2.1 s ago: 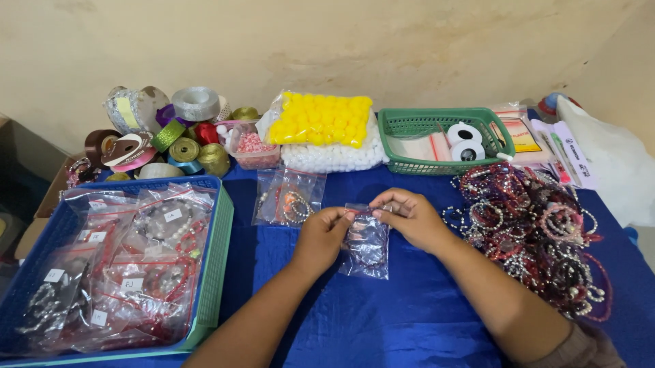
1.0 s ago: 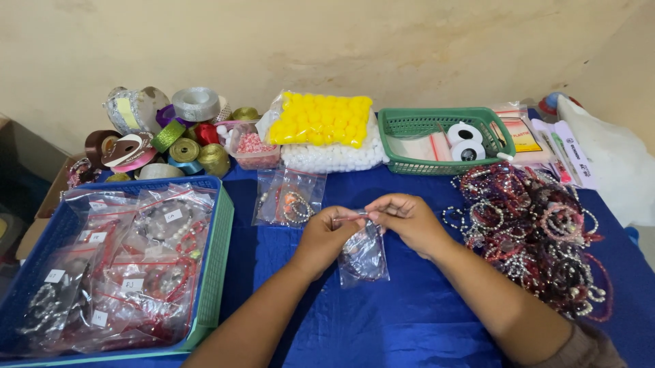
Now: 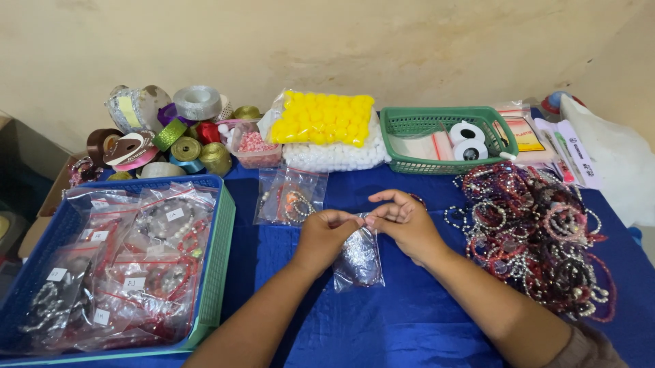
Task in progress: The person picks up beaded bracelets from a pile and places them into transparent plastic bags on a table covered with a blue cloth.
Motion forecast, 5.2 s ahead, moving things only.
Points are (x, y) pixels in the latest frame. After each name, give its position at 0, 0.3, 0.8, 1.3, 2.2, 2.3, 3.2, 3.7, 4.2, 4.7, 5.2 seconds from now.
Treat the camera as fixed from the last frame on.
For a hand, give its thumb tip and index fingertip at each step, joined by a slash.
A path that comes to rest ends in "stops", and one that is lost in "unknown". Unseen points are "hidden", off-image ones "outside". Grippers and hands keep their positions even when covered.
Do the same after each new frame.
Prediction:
clear zip bag with purple bracelet: (357, 252) (357, 253) (372, 246) (375, 249) (367, 251) (364, 252) (355, 251) (360, 242) (354, 234) (322, 197) (313, 192)
left hand: (359, 223)/(360, 222) (360, 221)/(361, 223) (356, 220)/(359, 219) (358, 223)/(360, 220) (358, 222)/(358, 221) (359, 223)/(359, 221) (361, 222)/(360, 223) (349, 212)/(350, 218) (346, 209)/(345, 202) (312, 212)/(307, 180) (334, 233)/(333, 214)
right hand: (371, 221)/(371, 200) (371, 221)/(381, 205) (371, 218)/(370, 196) (369, 221)/(373, 196) (372, 219)/(374, 196) (370, 223)/(371, 196) (371, 222)/(372, 199) (378, 212)/(380, 195) (376, 207)/(377, 193) (345, 174)/(348, 168) (337, 181)/(341, 173)

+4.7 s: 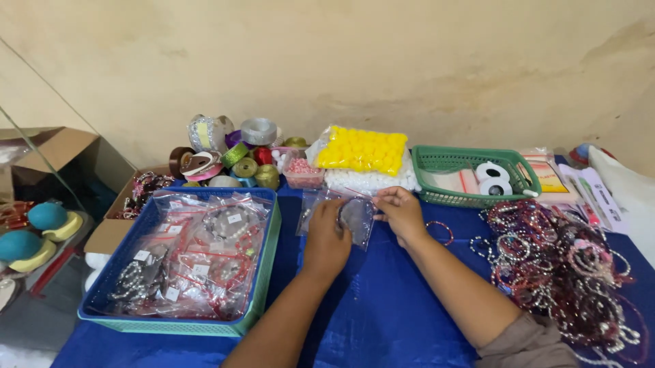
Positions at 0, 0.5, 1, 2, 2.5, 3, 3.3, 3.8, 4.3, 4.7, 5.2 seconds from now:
clear zip bag with purple bracelet: (353, 218) (345, 212) (344, 212) (339, 215) stops
empty clear zip bag: hidden hidden hidden hidden hidden hidden (450, 191) (449, 187) (442, 188) (395, 236) (375, 257)
left hand: (345, 227)/(344, 199) (363, 249)/(363, 232) (364, 246)/(362, 226) (436, 193)/(438, 183) (430, 177)/(431, 177) (433, 188)/(433, 181) (436, 184)/(437, 178) (437, 181)/(440, 183) (427, 185)/(432, 182) (387, 217)/(395, 211) (368, 243)/(374, 230)
right hand: (375, 200)/(378, 195) (368, 205)/(372, 198) (361, 212)/(362, 206) (459, 191)/(461, 184) (451, 185)/(456, 177) (455, 182)/(457, 177) (457, 180)/(457, 178) (458, 181)/(461, 178) (452, 188)/(457, 185) (418, 220)/(418, 215) (401, 245)/(394, 239)

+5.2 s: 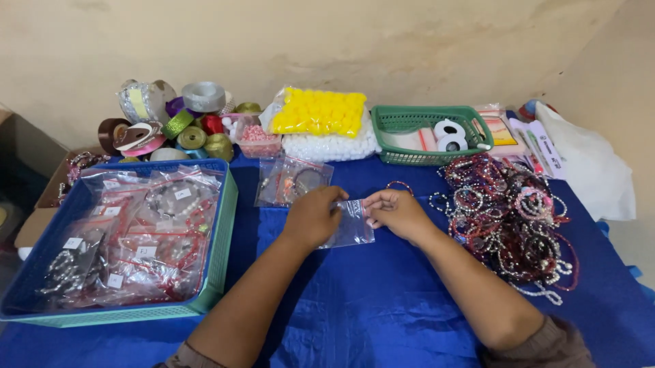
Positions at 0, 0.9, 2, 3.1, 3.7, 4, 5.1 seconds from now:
empty clear zip bag: (346, 224) (350, 224) (345, 229) (345, 234) stops
left hand: (338, 210)/(344, 197) (358, 223)/(356, 206) (357, 216)/(354, 204) (355, 220)/(357, 203) (352, 218)/(359, 195) (356, 218)/(362, 191) (344, 208)/(344, 206)
right hand: (371, 210)/(363, 205) (364, 215)/(363, 200) (358, 221)/(366, 208) (358, 223)/(357, 215) (356, 225)/(354, 214) (357, 223)/(357, 215) (358, 220)/(351, 214)

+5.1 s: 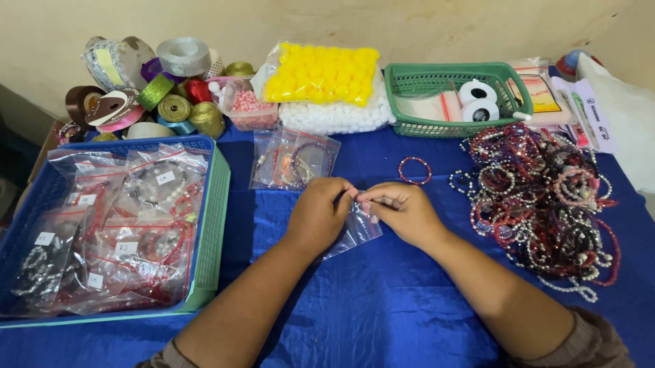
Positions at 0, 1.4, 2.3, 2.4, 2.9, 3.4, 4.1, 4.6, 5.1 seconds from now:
empty clear zip bag: (348, 227) (344, 213) (352, 206) (357, 198) (358, 182) (357, 187) (351, 200) stops
left hand: (352, 195)/(351, 191) (347, 185)/(341, 184) (353, 195)/(352, 190) (349, 188)/(352, 177) (343, 187)/(332, 156) (335, 173)/(332, 180) (370, 227)/(363, 174) (373, 225)/(363, 171) (376, 228)/(363, 175)
right hand: (367, 206)/(360, 199) (364, 215)/(362, 210) (375, 196)/(375, 193) (380, 188)/(380, 187) (392, 177)/(392, 176) (387, 183)/(385, 182) (373, 194)/(373, 200) (375, 198)/(372, 194) (372, 202)/(371, 200)

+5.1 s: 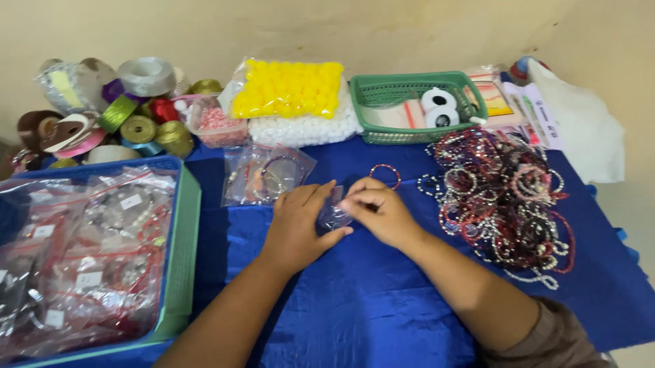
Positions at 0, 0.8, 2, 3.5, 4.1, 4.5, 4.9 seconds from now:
black beaded strand with white beads: hidden hidden hidden (489, 154) (477, 159) (408, 185) (360, 217)
left hand: (349, 234)/(333, 183) (356, 235)/(338, 177) (485, 188)/(482, 175) (482, 142)/(483, 140) (442, 152)/(444, 148) (380, 165)/(386, 167) (329, 206)/(332, 205)
right hand: (345, 209)/(344, 207) (362, 191)/(373, 196) (499, 180)/(499, 163) (497, 166)/(495, 154) (502, 142)/(480, 140) (433, 164)/(406, 167) (368, 203)/(350, 202)

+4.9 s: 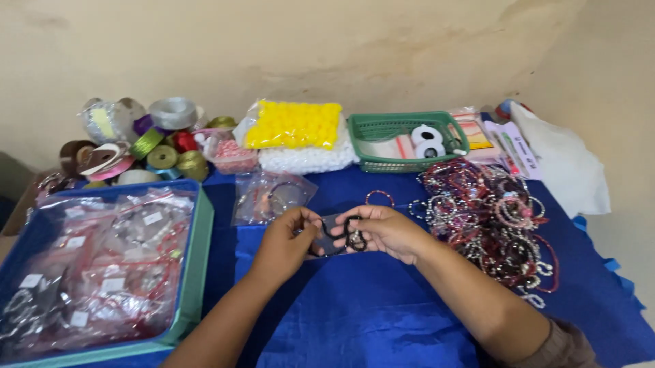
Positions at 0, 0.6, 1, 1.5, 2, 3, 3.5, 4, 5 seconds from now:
black beaded strand with white beads: (345, 234) (328, 247) (333, 243) (344, 242) (335, 248) (339, 257) (340, 261) (339, 262) (342, 256)
left hand: (316, 224)/(319, 224) (307, 243)/(303, 240) (302, 238)/(300, 227) (326, 262)/(326, 255) (308, 266)/(303, 260) (316, 256)/(311, 247) (316, 251)/(312, 245) (322, 252)/(322, 245) (311, 251)/(316, 241)
right hand: (352, 222)/(337, 221) (347, 245)/(338, 239) (359, 233)/(353, 220) (358, 253)/(356, 241) (354, 263)/(352, 256) (357, 249)/(354, 238) (361, 247)/(356, 236) (353, 252)/(354, 245) (367, 237)/(369, 232)

